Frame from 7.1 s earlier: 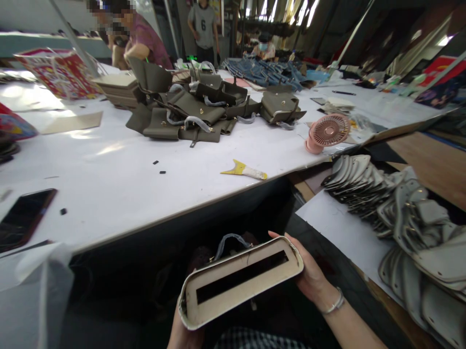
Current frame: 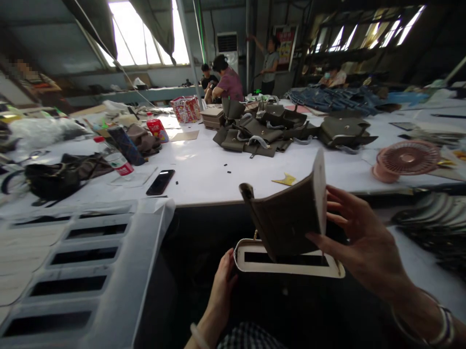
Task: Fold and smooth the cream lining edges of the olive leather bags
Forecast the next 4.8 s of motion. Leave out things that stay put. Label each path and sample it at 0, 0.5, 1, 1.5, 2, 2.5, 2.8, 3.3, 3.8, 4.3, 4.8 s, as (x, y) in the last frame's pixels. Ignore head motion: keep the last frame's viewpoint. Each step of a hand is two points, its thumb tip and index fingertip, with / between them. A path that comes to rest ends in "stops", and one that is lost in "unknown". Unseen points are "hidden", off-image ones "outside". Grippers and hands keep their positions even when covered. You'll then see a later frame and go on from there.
olive leather bag with cream rim and wrapped handle: (288, 260) (279, 267) (283, 265) (286, 272) (288, 268) (291, 269) (289, 268) (290, 271) stops
cream base panel with olive divider: (299, 215) (292, 235) (297, 236) (288, 257) (290, 251) (293, 253) (291, 250) (289, 253) (288, 252) (288, 253) (291, 256)
left hand: (226, 254)/(233, 248) (231, 255)/(240, 250) (231, 255)/(243, 250) (232, 254)/(247, 249) (232, 252)/(246, 247) (231, 252)/(246, 246) (232, 252)/(245, 246) (232, 253)/(245, 249) (233, 251)/(245, 247) stops
right hand: (310, 232)/(330, 189) (299, 242)/(291, 216) (296, 243)/(280, 226) (298, 278)/(270, 259) (282, 257)/(268, 252) (286, 253)/(267, 252) (280, 249)/(268, 251) (271, 260)/(272, 255) (266, 259)/(256, 264) (261, 258)/(255, 261) (254, 262)/(247, 258)

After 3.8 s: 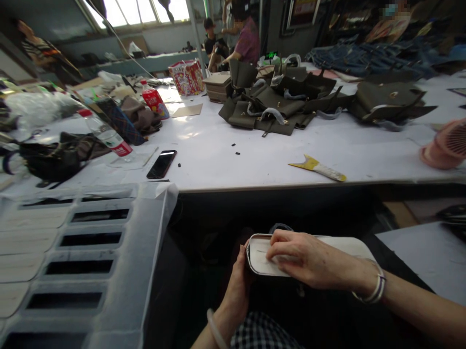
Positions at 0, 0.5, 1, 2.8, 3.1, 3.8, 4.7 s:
cream base panel with olive divider: (313, 258) (313, 258) (316, 261) (308, 258) (310, 259) (316, 265) (318, 266)
right hand: (283, 263)/(272, 268) (277, 261)/(270, 264) (268, 263)/(259, 258) (270, 263)/(257, 256) (268, 261)/(255, 254) (264, 263)/(253, 260) (266, 262)/(251, 252)

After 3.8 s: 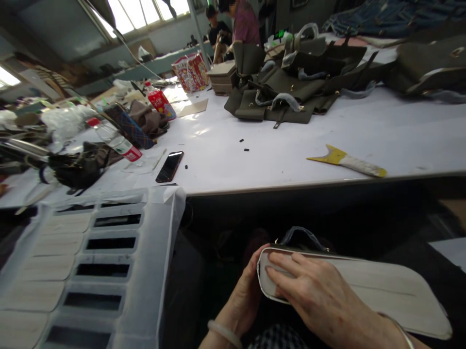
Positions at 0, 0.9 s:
left hand: (253, 257)/(269, 248) (261, 262)/(270, 248)
right hand: (280, 282)/(267, 279) (283, 280)/(265, 268)

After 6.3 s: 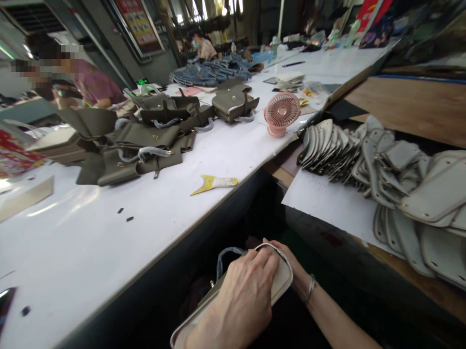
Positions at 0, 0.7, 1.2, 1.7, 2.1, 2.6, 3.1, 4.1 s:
olive leather bag with cream rim and wrapped handle: (232, 302) (237, 309) (239, 303) (240, 298) (249, 294) (249, 296) (250, 295) (246, 295)
cream base panel with olive divider: (237, 301) (237, 306) (240, 300) (243, 295) (251, 292) (251, 294) (251, 295) (247, 294)
left hand: (263, 283)/(279, 274) (265, 248)/(275, 251) (266, 247)/(278, 247) (266, 251)/(276, 245) (264, 252)/(275, 247) (264, 253)/(285, 252) (264, 254)/(286, 253) (263, 253)/(278, 254)

